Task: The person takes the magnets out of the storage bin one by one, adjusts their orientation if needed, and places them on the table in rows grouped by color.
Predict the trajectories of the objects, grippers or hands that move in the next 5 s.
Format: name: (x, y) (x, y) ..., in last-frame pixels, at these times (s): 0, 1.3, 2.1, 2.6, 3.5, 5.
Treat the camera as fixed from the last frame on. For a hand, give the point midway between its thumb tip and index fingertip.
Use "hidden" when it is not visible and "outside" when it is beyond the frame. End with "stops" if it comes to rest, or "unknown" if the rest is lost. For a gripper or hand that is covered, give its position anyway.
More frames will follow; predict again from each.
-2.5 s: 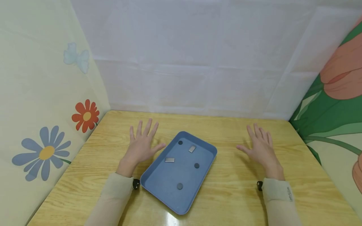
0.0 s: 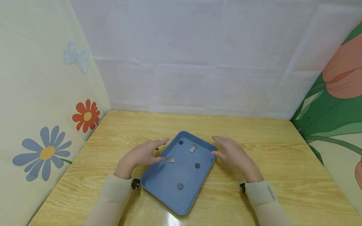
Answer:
blue plastic tray: (179, 171) (180, 171) (183, 167) (184, 162) stops
left hand: (160, 149) (158, 152) (162, 146) (164, 141) (158, 143) (149, 162)

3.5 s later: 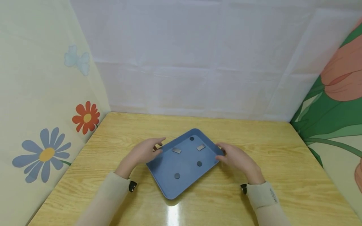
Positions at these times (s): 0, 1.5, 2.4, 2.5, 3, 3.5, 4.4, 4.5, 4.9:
blue plastic tray: (184, 163) (184, 163) (186, 158) (186, 157) (187, 155) stops
left hand: (157, 145) (148, 163) (150, 153) (150, 152) (150, 147) (149, 144) (152, 155) (153, 158) (154, 162)

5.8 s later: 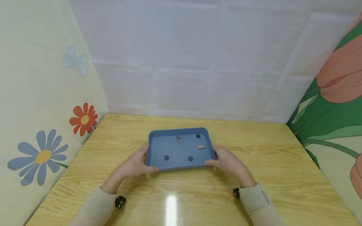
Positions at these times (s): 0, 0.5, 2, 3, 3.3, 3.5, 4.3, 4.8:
silver rectangular magnet: (201, 146) (201, 146) (201, 146) (201, 146) (201, 146) (201, 146) (195, 142) (195, 142)
right hand: (201, 152) (196, 153) (193, 157) (193, 145) (192, 147) stops

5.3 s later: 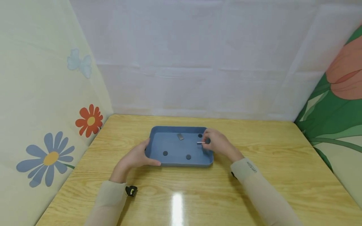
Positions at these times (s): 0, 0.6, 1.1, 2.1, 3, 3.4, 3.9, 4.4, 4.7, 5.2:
silver rectangular magnet: (201, 143) (202, 137) (206, 137) (223, 138) (220, 143) stops
right hand: (197, 146) (198, 140) (202, 140) (218, 140) (216, 144) (216, 143) (215, 142) (216, 135) (214, 133) (202, 131)

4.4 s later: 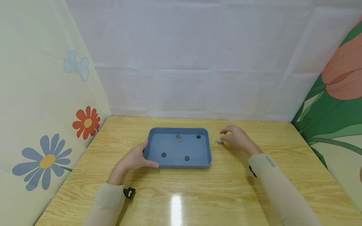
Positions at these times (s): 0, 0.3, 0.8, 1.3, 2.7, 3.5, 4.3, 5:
right hand: (214, 135) (212, 134) (200, 132) (186, 133) (173, 141) (174, 144) (174, 145) (176, 137)

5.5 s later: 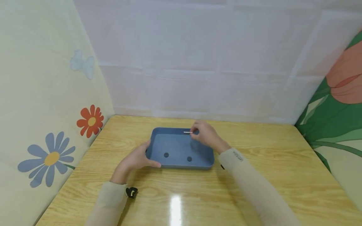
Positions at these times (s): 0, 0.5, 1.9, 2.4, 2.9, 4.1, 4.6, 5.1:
silver rectangular magnet: (188, 132) (199, 131) (242, 136) (245, 142) (243, 147) (243, 146) (243, 146) hidden
right hand: (185, 135) (195, 134) (240, 137) (242, 143) (240, 147) (238, 143) (230, 139) (216, 137)

